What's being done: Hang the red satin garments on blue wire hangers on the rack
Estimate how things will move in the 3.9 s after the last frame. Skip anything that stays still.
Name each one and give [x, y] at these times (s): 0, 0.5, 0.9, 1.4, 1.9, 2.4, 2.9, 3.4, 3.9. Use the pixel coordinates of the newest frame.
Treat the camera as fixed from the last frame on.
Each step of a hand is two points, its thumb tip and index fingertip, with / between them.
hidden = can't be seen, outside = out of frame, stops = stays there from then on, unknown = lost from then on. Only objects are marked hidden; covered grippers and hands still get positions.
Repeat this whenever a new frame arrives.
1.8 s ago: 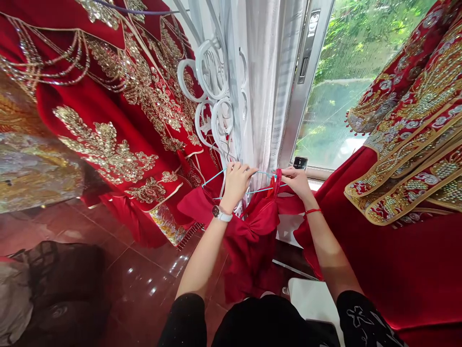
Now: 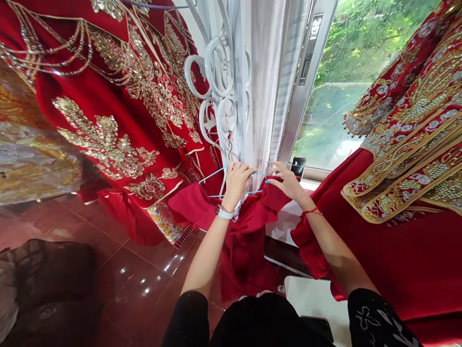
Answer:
red satin dress: [242, 237] [235, 237] [234, 236] [241, 237] [238, 239] [236, 239] [234, 241] [234, 251] [235, 257]
blue wire hanger: [235, 181] [233, 181] [232, 180] [232, 180] [232, 180] [233, 181] [229, 183] [224, 184] [218, 185]
left hand: [250, 173]/[257, 172] [268, 202]/[269, 197] [260, 194]/[262, 196] [205, 204]/[198, 200] [197, 193]/[198, 184] [182, 193]/[187, 187] [174, 214]/[179, 206] [188, 227]/[193, 223] [189, 239]/[193, 236]
right hand: [268, 180]/[264, 169] [273, 174]/[270, 179] [286, 183]/[282, 181] [293, 202]/[294, 196] [267, 181]/[263, 172] [270, 173]/[264, 170] [266, 178]/[258, 176] [263, 186]/[262, 189] [263, 191]/[258, 195]

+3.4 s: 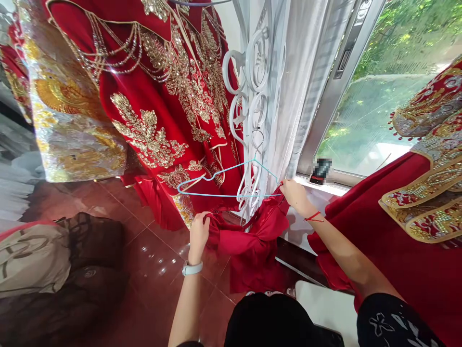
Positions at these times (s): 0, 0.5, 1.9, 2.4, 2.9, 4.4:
red satin dress: [250, 247] [252, 252] [259, 258] [264, 257] [267, 254] [262, 244]
blue wire hanger: [244, 180] [239, 180] hidden [257, 173] [257, 173] [243, 175]
left hand: [208, 217]/[212, 214] [210, 229]/[213, 227] [215, 243]/[217, 242] [207, 242]/[208, 239] [225, 247]/[214, 236] [217, 247]/[202, 247]

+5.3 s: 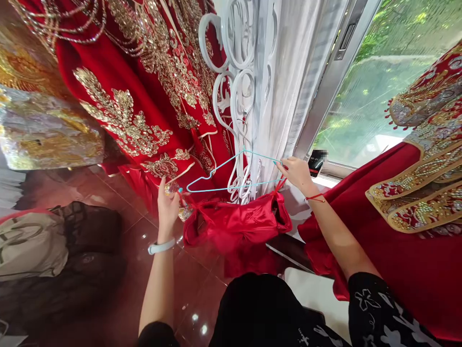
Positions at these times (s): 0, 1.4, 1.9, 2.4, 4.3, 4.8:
red satin dress: [242, 229] [254, 216] [253, 222] [249, 234] [249, 224] [253, 224]
left hand: [183, 190]/[165, 179] [220, 187]/[220, 185] [219, 187]/[220, 183] [215, 194]/[210, 175] [212, 181]/[210, 184] [214, 180]/[205, 186]

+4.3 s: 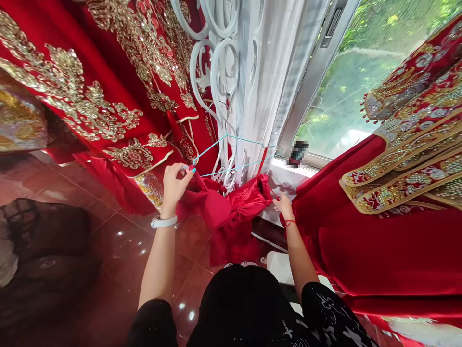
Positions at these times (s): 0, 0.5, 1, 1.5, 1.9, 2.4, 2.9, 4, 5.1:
left hand: [194, 171]/[191, 174] [195, 169]/[185, 176] [198, 171]/[188, 177] [194, 173]/[187, 171] [187, 193]/[178, 184] [197, 173]/[196, 167] [202, 168]/[198, 170] [203, 165]/[198, 169] [218, 171]/[211, 160]

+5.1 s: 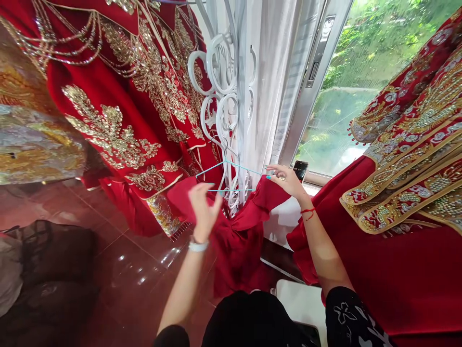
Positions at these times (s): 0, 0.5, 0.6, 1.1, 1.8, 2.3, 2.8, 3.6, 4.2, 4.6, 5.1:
red satin dress: [239, 234] [238, 234] [238, 235] [235, 231] [235, 236] [232, 237] [232, 235] [233, 245] [240, 250] [248, 242] [241, 239]
blue wire hanger: [231, 177] [229, 177] [229, 178] [228, 177] [230, 177] [230, 177] [228, 177] [216, 177] [216, 177] [216, 177] [219, 169]
left hand: [221, 191]/[215, 181] [265, 189]/[261, 192] [267, 187]/[262, 191] [267, 187]/[264, 187] [221, 197]/[216, 190] [191, 189]/[190, 180] [183, 185]/[182, 181] [183, 210]/[188, 204] [189, 222]/[193, 223] [192, 234]/[189, 231] [202, 250]/[193, 234]
right hand: [267, 176]/[264, 169] [270, 176]/[266, 179] [271, 174]/[267, 178] [279, 181]/[276, 181] [270, 190]/[279, 178] [265, 179]/[260, 171] [272, 172]/[267, 168] [278, 198]/[275, 197] [274, 209]/[276, 215] [288, 192]/[289, 187] [260, 186]/[259, 181]

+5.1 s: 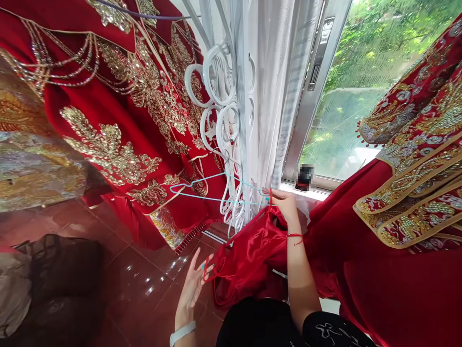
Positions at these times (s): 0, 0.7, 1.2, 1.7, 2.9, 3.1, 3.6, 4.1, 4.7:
red satin dress: [248, 255] [239, 255] [237, 253] [243, 248] [245, 253] [246, 254] [245, 258] [243, 256] [244, 254]
blue wire hanger: [222, 190] [229, 198] [230, 198] [230, 193] [234, 191] [234, 192] [234, 193] [236, 193] [238, 193]
left hand: [208, 268]/[198, 249] [182, 226]/[161, 213] [197, 207]/[183, 183] [200, 225]/[202, 216] [207, 257]/[213, 254] [207, 263]/[209, 260] [191, 253]/[189, 248] [180, 225]/[173, 212] [202, 219]/[205, 205]
right hand: [265, 197]/[265, 191] [268, 188]/[269, 191] [271, 183]/[273, 187] [215, 211]/[209, 203] [211, 215]/[208, 218] [211, 215]/[207, 219] [211, 215]/[207, 219] [212, 216]/[208, 220] [219, 218]/[212, 214]

